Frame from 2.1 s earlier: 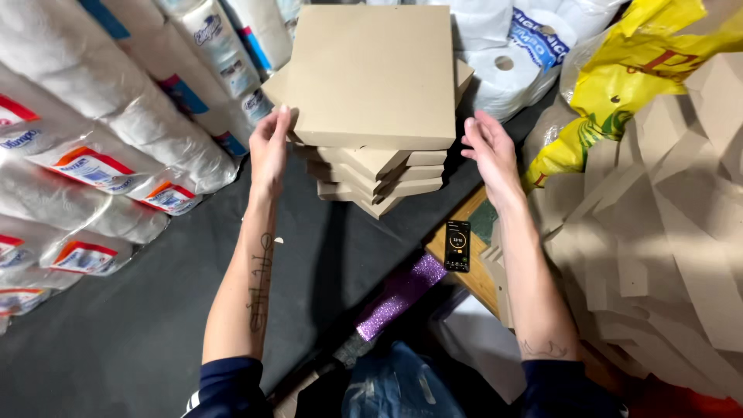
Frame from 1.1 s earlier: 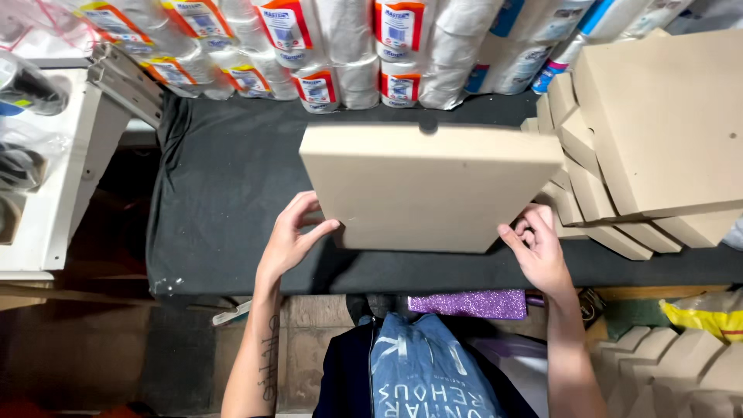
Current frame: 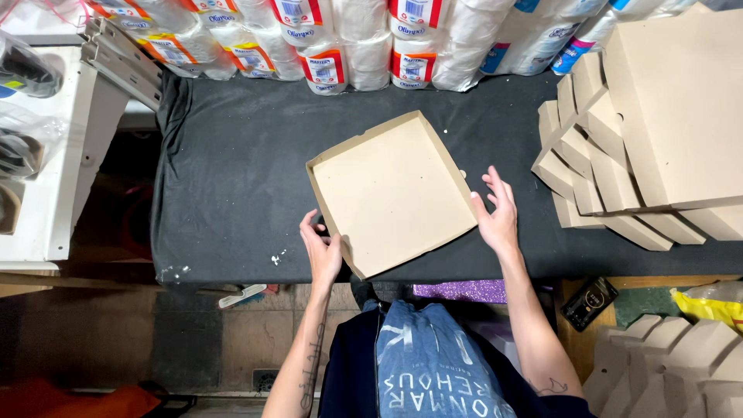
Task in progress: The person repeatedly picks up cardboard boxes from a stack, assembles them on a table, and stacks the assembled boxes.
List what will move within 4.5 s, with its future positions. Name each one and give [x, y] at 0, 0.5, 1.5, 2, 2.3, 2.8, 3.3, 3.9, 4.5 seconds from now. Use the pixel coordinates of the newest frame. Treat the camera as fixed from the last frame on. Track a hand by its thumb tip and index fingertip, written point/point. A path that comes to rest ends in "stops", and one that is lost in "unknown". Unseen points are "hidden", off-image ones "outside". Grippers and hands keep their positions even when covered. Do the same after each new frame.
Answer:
brown cardboard box tray: [392, 194] [402, 178] [402, 157] [406, 168] [380, 166] [375, 174] [376, 174] [390, 177] [392, 166]
left hand: [336, 242]/[315, 214] [404, 261]/[402, 252] [423, 235]/[418, 237] [383, 245]/[382, 233] [366, 253]/[364, 250] [384, 254]/[385, 254] [410, 248]/[412, 252] [340, 255]/[346, 251] [396, 250]/[395, 250]
right hand: [473, 197]/[492, 168] [421, 265]/[428, 253] [430, 240]/[431, 240] [477, 236]/[482, 234] [425, 237]/[418, 231] [397, 264]/[408, 244] [412, 258]/[413, 257] [467, 227]/[468, 226] [407, 258]/[415, 251]

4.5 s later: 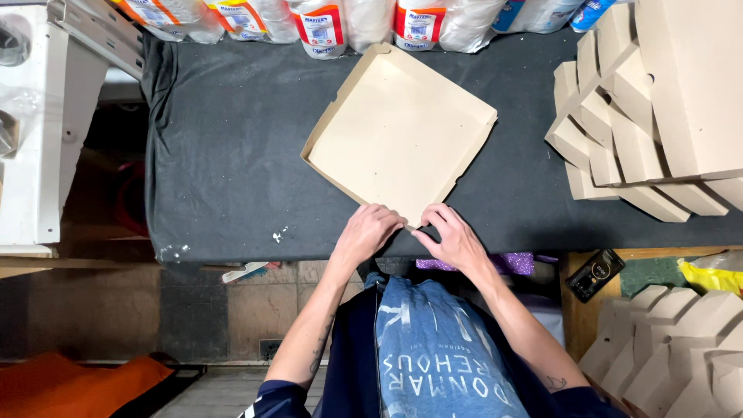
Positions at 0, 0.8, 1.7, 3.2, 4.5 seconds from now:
brown cardboard box tray: [399, 137] [401, 143] [399, 140] [400, 155] [305, 126]
left hand: [404, 226]/[403, 226] [432, 231]/[432, 227] [417, 227]/[418, 227] [406, 255]/[409, 231] [219, 230]/[218, 226]
right hand: [415, 234]/[424, 227] [457, 234]/[460, 232] [430, 233]/[431, 231] [477, 229]/[481, 226] [408, 191]/[463, 147]

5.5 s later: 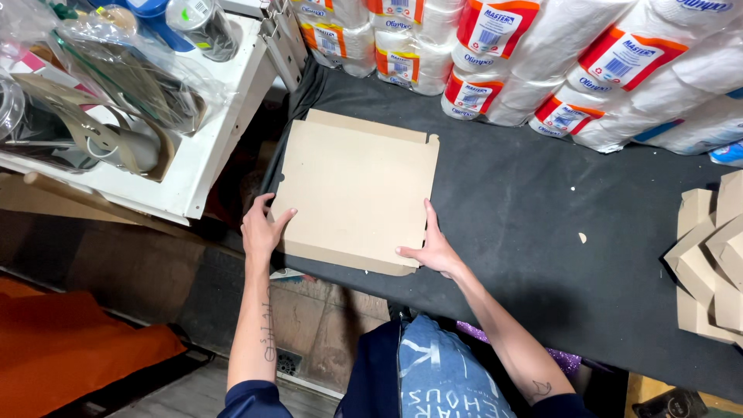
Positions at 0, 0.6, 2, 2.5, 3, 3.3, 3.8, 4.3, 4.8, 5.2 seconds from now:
brown cardboard box tray with a dark spot: outside outside outside outside outside outside [614, 295] [528, 238] [502, 231] [500, 228]
left hand: [293, 211]/[272, 196] [310, 171]/[283, 161] [416, 256]/[396, 220] [522, 274]/[524, 248] outside outside [583, 357]/[590, 283] [484, 261]/[480, 232] [447, 241]/[485, 214] [559, 314]/[546, 299]
right hand: [398, 248]/[426, 200] [394, 253]/[420, 202] [440, 257]/[439, 228] outside outside outside outside [644, 313]/[653, 291] [595, 314]/[612, 277] [574, 335]/[579, 333]

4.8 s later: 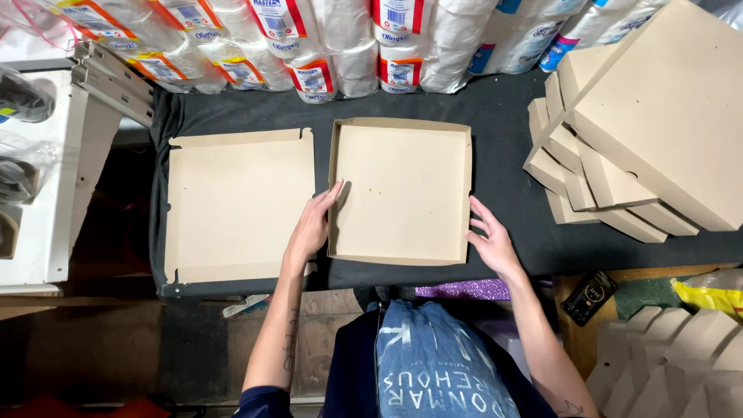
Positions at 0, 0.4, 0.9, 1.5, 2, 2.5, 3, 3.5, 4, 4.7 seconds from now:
brown cardboard box tray with a dark spot: [401, 192] [398, 187] [398, 187] [398, 188] [408, 192] [403, 180] [396, 177] [400, 179] [408, 173] [408, 169]
left hand: [320, 216]/[341, 180] [428, 246]/[418, 238] [444, 249]/[430, 252] [451, 251]/[434, 256] [414, 292]/[417, 259] [385, 258]/[380, 252] [437, 248]/[420, 250] [435, 254]/[419, 254] [367, 255]/[359, 243] [429, 251]/[428, 253]
right hand: [468, 236]/[473, 198] [453, 260]/[456, 256] [458, 261]/[459, 255] [457, 258]/[455, 257] [492, 246]/[492, 244] [422, 268]/[419, 265] [447, 257]/[445, 252] [466, 256]/[466, 253] [445, 240]/[442, 234] [439, 260]/[437, 258]

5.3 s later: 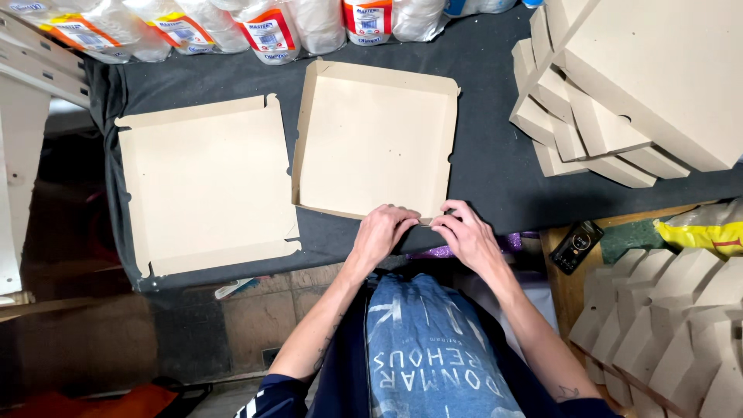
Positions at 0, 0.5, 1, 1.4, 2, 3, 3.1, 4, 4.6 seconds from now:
brown cardboard box tray with a dark spot: [376, 142] [388, 144] [366, 138] [366, 140] [394, 152] [321, 114] [276, 133] [186, 185] [187, 187]
left hand: [417, 221]/[419, 219] [341, 226]/[341, 220] [400, 225]/[395, 228] [400, 227]/[395, 230] [338, 232]/[343, 226] [226, 241]/[223, 238] [193, 243]/[184, 234] [131, 224]/[117, 229] [128, 231]/[121, 250]
right hand: [435, 227]/[435, 225] [479, 196]/[487, 184] [414, 234]/[414, 230] [414, 234]/[414, 233] [491, 199]/[483, 190] [423, 166]/[423, 142] [400, 180]/[397, 163] [267, 223]/[278, 184] [267, 230]/[274, 188]

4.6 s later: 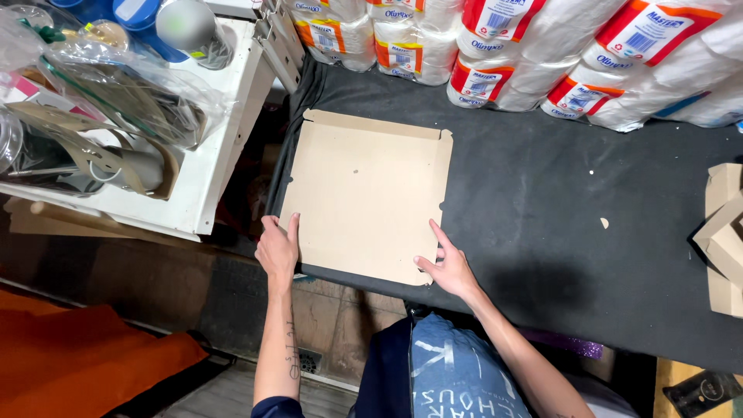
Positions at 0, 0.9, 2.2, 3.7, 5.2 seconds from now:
brown cardboard box tray with a dark spot: [366, 195] [367, 197] [388, 203] stops
brown cardboard box tray: hidden hidden outside [575, 273] [568, 231]
left hand: [297, 214]/[280, 226] [298, 211]/[280, 220] [446, 235]/[417, 211] [530, 275]/[510, 226] [579, 321]/[568, 310]
right hand: [421, 260]/[435, 222] [416, 266]/[429, 225] outside [672, 319]/[660, 294] [607, 332]/[608, 329]

